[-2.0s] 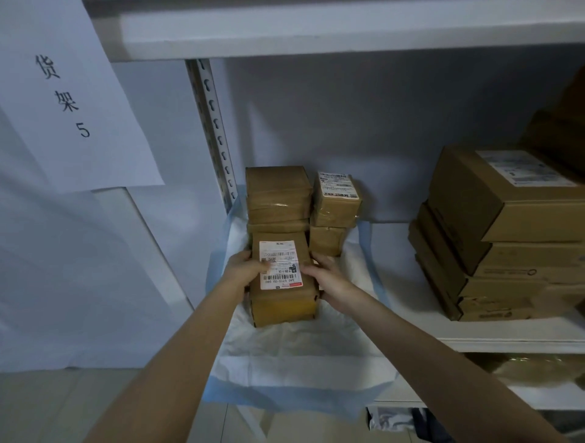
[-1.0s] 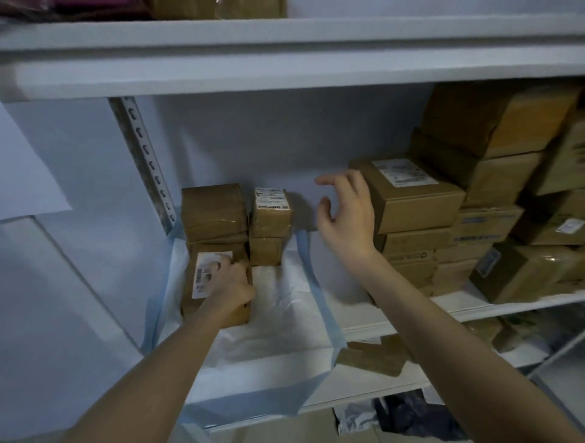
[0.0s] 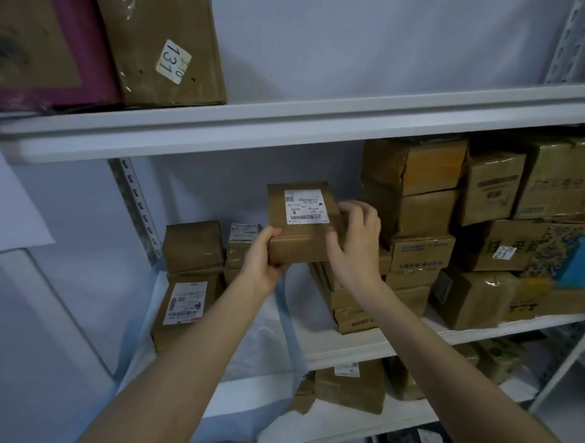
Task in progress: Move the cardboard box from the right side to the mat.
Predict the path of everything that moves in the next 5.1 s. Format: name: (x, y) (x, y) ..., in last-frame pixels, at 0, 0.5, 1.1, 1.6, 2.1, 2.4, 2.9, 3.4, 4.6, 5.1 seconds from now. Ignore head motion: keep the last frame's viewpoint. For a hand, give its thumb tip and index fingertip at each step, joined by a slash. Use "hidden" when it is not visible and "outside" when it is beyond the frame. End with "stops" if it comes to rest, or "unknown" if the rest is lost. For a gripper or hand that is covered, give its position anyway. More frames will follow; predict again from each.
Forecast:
wide plain cardboard box with white label: (303, 222) (242, 234) (251, 285) (240, 305) (235, 300) (206, 296) (188, 288) (191, 288) (193, 292) (182, 288)
left hand: (285, 232)/(284, 233) (196, 242)/(204, 246) (220, 279)/(219, 276) (222, 292)/(210, 271) (225, 287)/(210, 267) (184, 266)/(177, 279) (154, 273)/(150, 284) (157, 266)/(151, 268) (178, 265)/(179, 265) (230, 251)/(223, 238)
right hand: (329, 227)/(340, 205) (251, 235)/(251, 239) (251, 282)/(255, 292) (250, 299)/(257, 304) (226, 281)/(228, 275) (181, 282)/(168, 287) (201, 288)/(210, 278) (204, 260)/(212, 254) (194, 273)/(199, 279) (251, 236)/(265, 213)

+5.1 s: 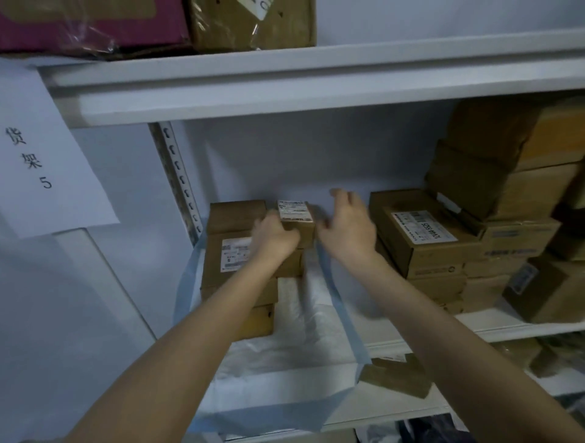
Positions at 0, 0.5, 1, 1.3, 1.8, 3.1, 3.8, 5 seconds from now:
flat cardboard box with barcode label: (422, 231) (411, 225) (416, 225) (419, 224) (413, 198) (293, 294) (283, 318) (291, 322)
thin stained cardboard box: hidden hidden hidden hidden hidden (409, 246) (409, 246) (336, 243)
left hand: (292, 232)/(281, 216) (393, 248)/(393, 257) (397, 235)/(408, 248) (405, 228)/(417, 243) (364, 208)/(373, 211) (278, 283)/(281, 266) (296, 282)/(301, 271) (322, 229)/(326, 234)
right hand: (318, 216)/(332, 190) (398, 245)/(441, 219) (394, 246)/(442, 221) (403, 272)/(440, 224) (415, 226)/(432, 199) (289, 331)/(299, 297) (333, 259)/(338, 246) (365, 245)/(342, 256)

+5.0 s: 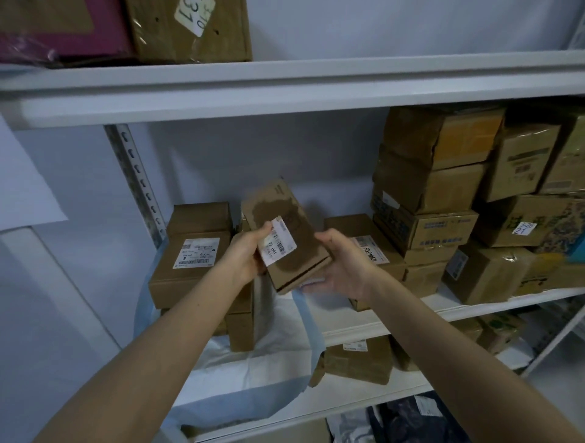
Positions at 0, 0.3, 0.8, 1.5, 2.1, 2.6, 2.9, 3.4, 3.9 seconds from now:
flat cardboard box with barcode label: (241, 315) (241, 315) (236, 301) (238, 310) (243, 300) stops
thin stained cardboard box: (284, 237) (285, 251) (266, 293) (260, 313) (262, 299) stops
long plain cardboard box with numbered label: (366, 247) (366, 247) (366, 247) (366, 247) (363, 244) (367, 211) (325, 220) (244, 204) (177, 194)
left hand: (274, 225)/(280, 230) (259, 240)/(252, 233) (251, 289)/(253, 271) (271, 272)/(274, 257) (325, 283)/(323, 275) (317, 261)/(315, 255) (290, 227)/(283, 240) (243, 213)/(237, 217) (227, 189)/(233, 197)
right hand: (309, 238)/(292, 249) (295, 254)/(295, 254) (261, 281)/(270, 277) (299, 248)/(297, 237) (351, 279)/(355, 254) (354, 227)/(364, 215) (355, 207)/(358, 229) (297, 212)/(305, 208) (253, 235)/(249, 201)

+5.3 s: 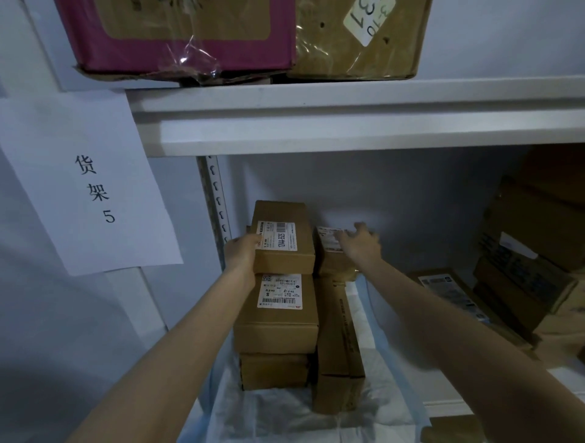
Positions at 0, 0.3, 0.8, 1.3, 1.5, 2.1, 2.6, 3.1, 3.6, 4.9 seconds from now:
long plain cardboard box with numbered label: (282, 237) (282, 236) (278, 231) (294, 226) (312, 216) (294, 293) (293, 301) (299, 348) stops
thin cardboard box with blue-edged label: (457, 301) (457, 301) (457, 301) (457, 301) (457, 301) (457, 301) (457, 301) (462, 310) (466, 278) (405, 273)
left hand: (261, 239)/(262, 239) (261, 241)/(262, 241) (254, 238)/(252, 237) (266, 237)/(271, 235) (249, 226)/(255, 227) (262, 272)/(264, 272) (290, 256)/(284, 237) (402, 279)/(406, 272) (409, 283)/(397, 284) (369, 277)/(375, 267)
right hand: (335, 233)/(353, 227) (323, 246)/(326, 239) (334, 246)/(344, 237) (314, 224)/(305, 232) (328, 221)/(324, 221) (312, 287)/(303, 287) (338, 273)/(331, 275) (441, 336)/(480, 303) (478, 285)/(440, 290) (409, 282)/(379, 287)

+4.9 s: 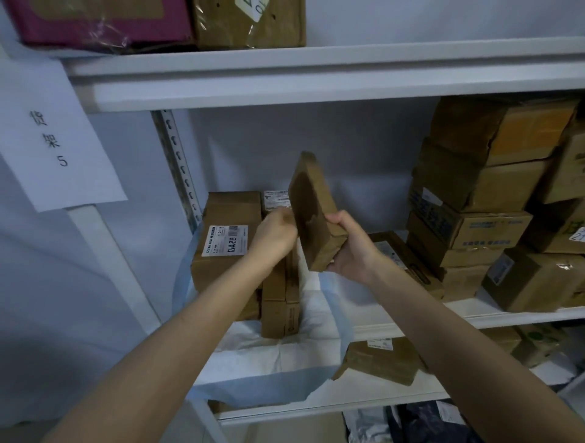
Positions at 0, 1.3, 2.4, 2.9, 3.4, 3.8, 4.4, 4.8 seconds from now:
thin cardboard box with blue-edged label: (315, 212) (229, 226) (228, 223) (228, 223) (228, 223) (228, 223) hidden hidden
flat cardboard box with black printing: (404, 263) (404, 263) (385, 254) (363, 206) (294, 185) (227, 208) (229, 222) (229, 222)
small narrow dark cardboard box: hidden hidden (418, 266) (418, 266) (418, 266) (418, 266) (418, 266) (372, 260)
left hand: (293, 219)/(301, 212) (226, 210)/(225, 206) (334, 255)/(331, 245) (331, 198)/(325, 204) (262, 186)/(257, 185) (219, 194)/(217, 191) (319, 213)/(318, 194) (352, 255)/(352, 244)
right hand: (319, 219)/(303, 228) (264, 213)/(270, 228) (365, 283)/(397, 257) (391, 200)/(331, 223) (314, 215)/(292, 227) (252, 207)/(249, 217) (345, 238)/(347, 249) (370, 275)/(413, 265)

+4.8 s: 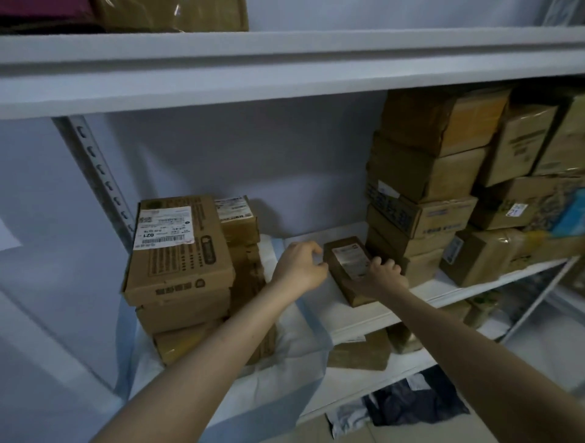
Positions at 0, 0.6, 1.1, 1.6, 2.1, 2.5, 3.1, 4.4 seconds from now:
small narrow dark cardboard box: (353, 269) (387, 213) (393, 192) (282, 164) (199, 160) (185, 180) (203, 184) (203, 193)
left hand: (324, 260)/(321, 248) (323, 228)/(310, 229) (297, 209)/(295, 200) (186, 189)/(180, 178) (127, 176)/(121, 181) (154, 179)/(163, 196) (188, 179)/(174, 174) (417, 157)/(422, 158)
right hand: (340, 276)/(379, 258) (333, 234)/(324, 239) (327, 209)/(301, 221) (263, 190)/(282, 174) (226, 189)/(224, 152) (220, 211)/(207, 196) (234, 172)/(236, 172) (431, 125)/(518, 87)

